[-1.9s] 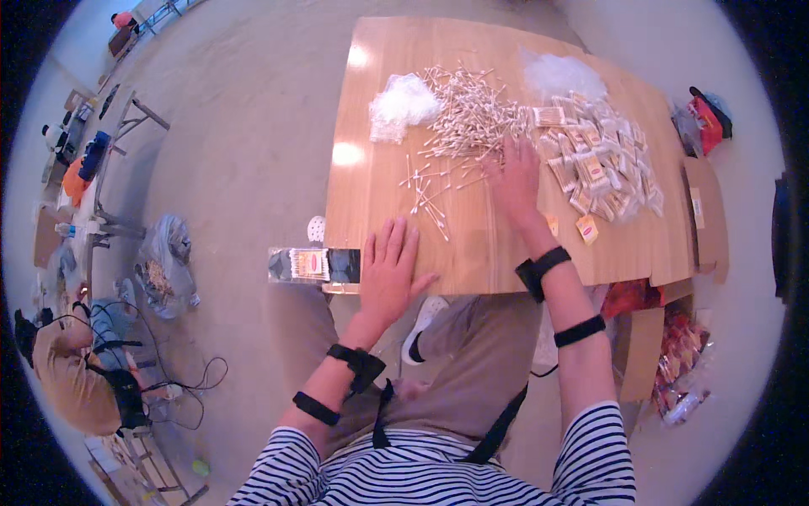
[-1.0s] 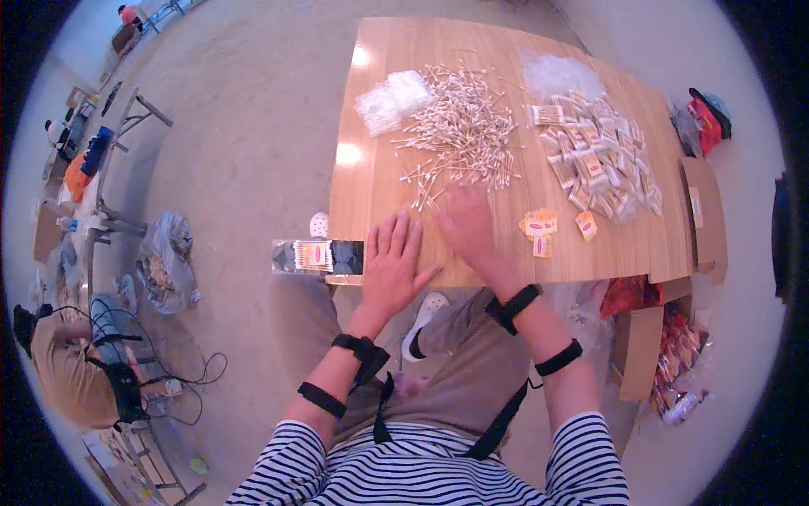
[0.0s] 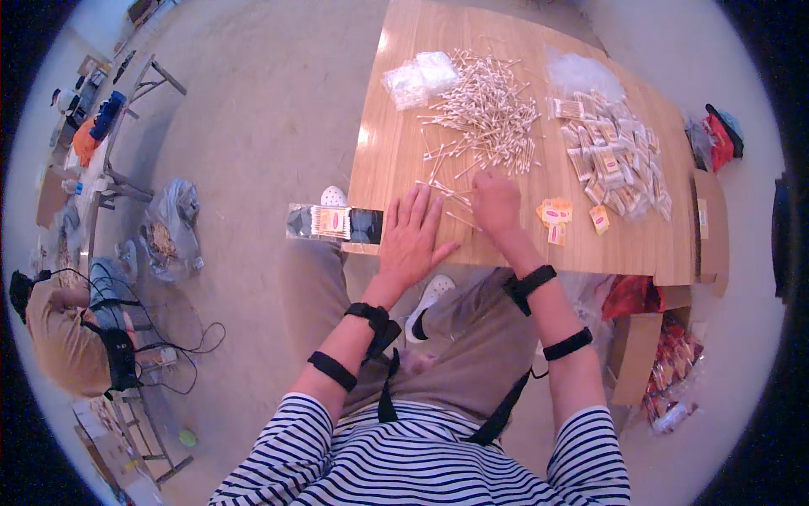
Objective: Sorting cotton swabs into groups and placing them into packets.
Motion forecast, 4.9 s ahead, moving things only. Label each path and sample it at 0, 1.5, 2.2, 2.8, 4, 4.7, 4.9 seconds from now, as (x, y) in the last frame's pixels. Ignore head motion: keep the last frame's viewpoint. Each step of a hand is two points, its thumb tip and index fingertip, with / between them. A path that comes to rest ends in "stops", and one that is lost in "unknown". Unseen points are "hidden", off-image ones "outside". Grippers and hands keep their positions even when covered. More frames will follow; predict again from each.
right hand: (478, 189)/(477, 186) (463, 193)/(463, 185) (460, 196)/(461, 189) (474, 197)/(473, 191) (480, 191)/(476, 179) (500, 194)/(499, 180) (479, 189)/(475, 173)

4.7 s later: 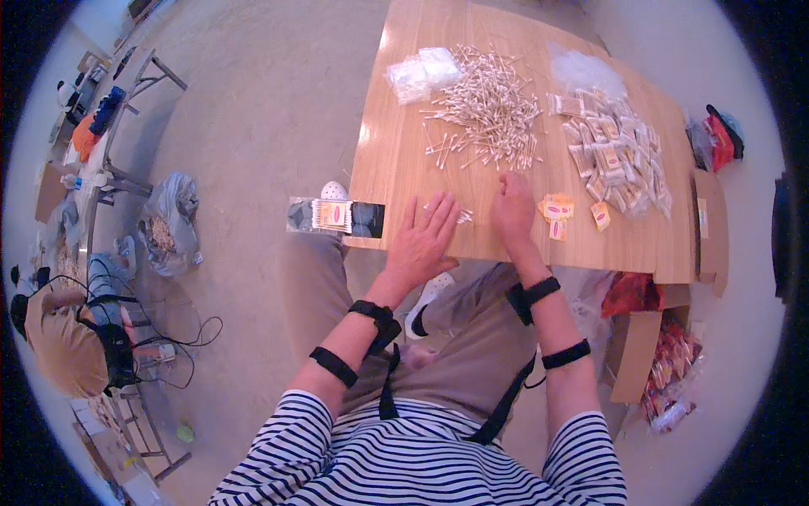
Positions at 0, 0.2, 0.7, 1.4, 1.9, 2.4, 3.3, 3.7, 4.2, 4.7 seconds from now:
right hand: (502, 189)/(501, 176) (480, 184)/(476, 169) (471, 174)/(467, 154) (485, 184)/(483, 175) (465, 178)/(466, 170) (464, 178)/(465, 169) (487, 176)/(487, 171) (476, 191)/(472, 187) (478, 188)/(476, 186) (468, 199)/(468, 195)

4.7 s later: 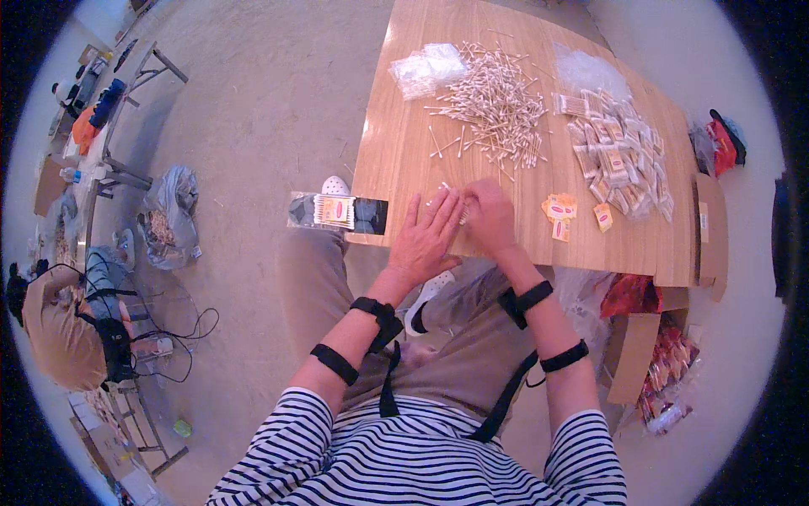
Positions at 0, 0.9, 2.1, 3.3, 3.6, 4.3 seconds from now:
right hand: (471, 197)/(472, 193) (493, 191)/(493, 190) (470, 167)/(476, 168) (456, 168)/(453, 154) (483, 192)/(488, 171) (479, 248)/(494, 213)

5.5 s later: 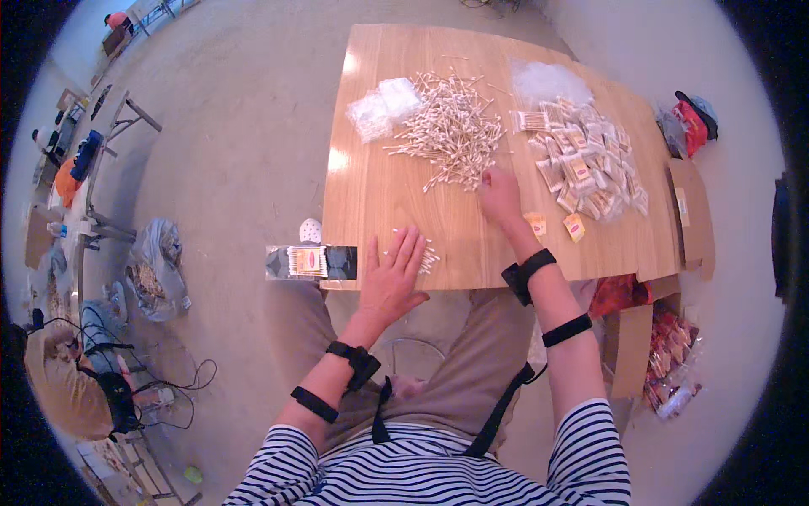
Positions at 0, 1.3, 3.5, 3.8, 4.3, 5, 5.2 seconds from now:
small bunch of cotton swabs: hidden (417, 251) (403, 250) (398, 253) (391, 252) (396, 254) (405, 254)
right hand: (482, 182)/(482, 180) (448, 173)/(456, 174) (419, 279)/(422, 230) (408, 283)/(411, 229) (410, 266)/(407, 229) (410, 265)/(407, 229) (429, 278)/(434, 237)

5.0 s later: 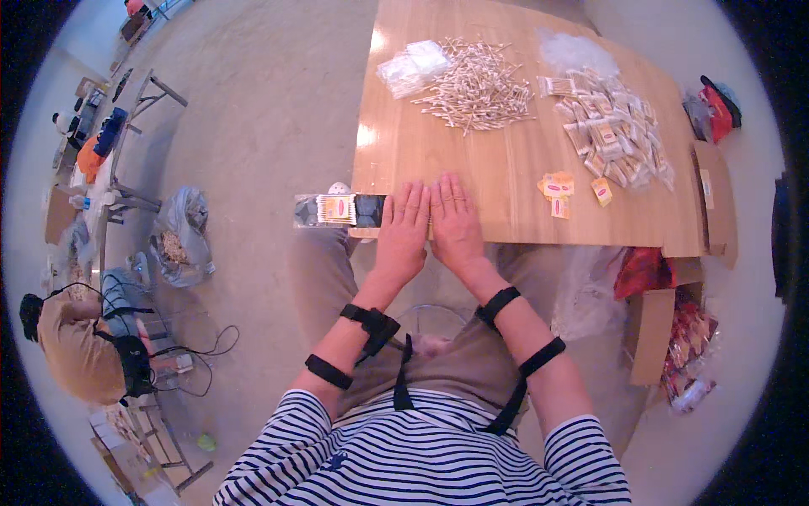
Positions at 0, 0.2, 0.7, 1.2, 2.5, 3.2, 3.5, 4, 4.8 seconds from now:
small bunch of cotton swabs: (427, 209) (436, 209) (436, 208) hidden (412, 210) (411, 211) (409, 211) (417, 211) (428, 211)
left hand: (416, 239)/(425, 192) (416, 238)/(425, 192) (417, 241)/(425, 191) (419, 237)/(422, 191) (406, 245)/(399, 189) (401, 243)/(401, 189) (397, 246)/(396, 196) (408, 238)/(412, 195) (401, 239)/(410, 195)
right hand: (441, 221)/(439, 184) (459, 236)/(466, 194) (456, 235)/(454, 193) (438, 231)/(435, 187) (427, 233)/(427, 192) (424, 232)/(424, 192) (425, 233)/(425, 194) (421, 232)/(422, 192) (438, 249)/(448, 197)

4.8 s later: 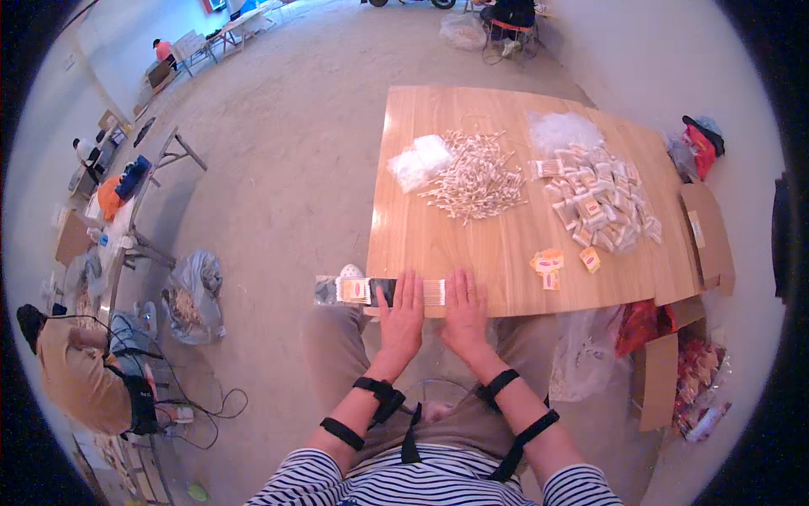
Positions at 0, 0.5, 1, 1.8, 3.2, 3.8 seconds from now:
small bunch of cotton swabs: (432, 292) (425, 292) (415, 293) (420, 294) (432, 295) (385, 292)
left hand: (408, 317)/(416, 278) (408, 318)/(413, 280) (396, 318)/(399, 277) (403, 313)/(408, 275) (348, 280)/(353, 280) (349, 280)/(356, 281)
right hand: (441, 325)/(450, 279) (435, 320)/(436, 278) (431, 313)/(429, 284) (432, 314)/(431, 281) (432, 327)/(437, 279) (388, 323)/(389, 277)

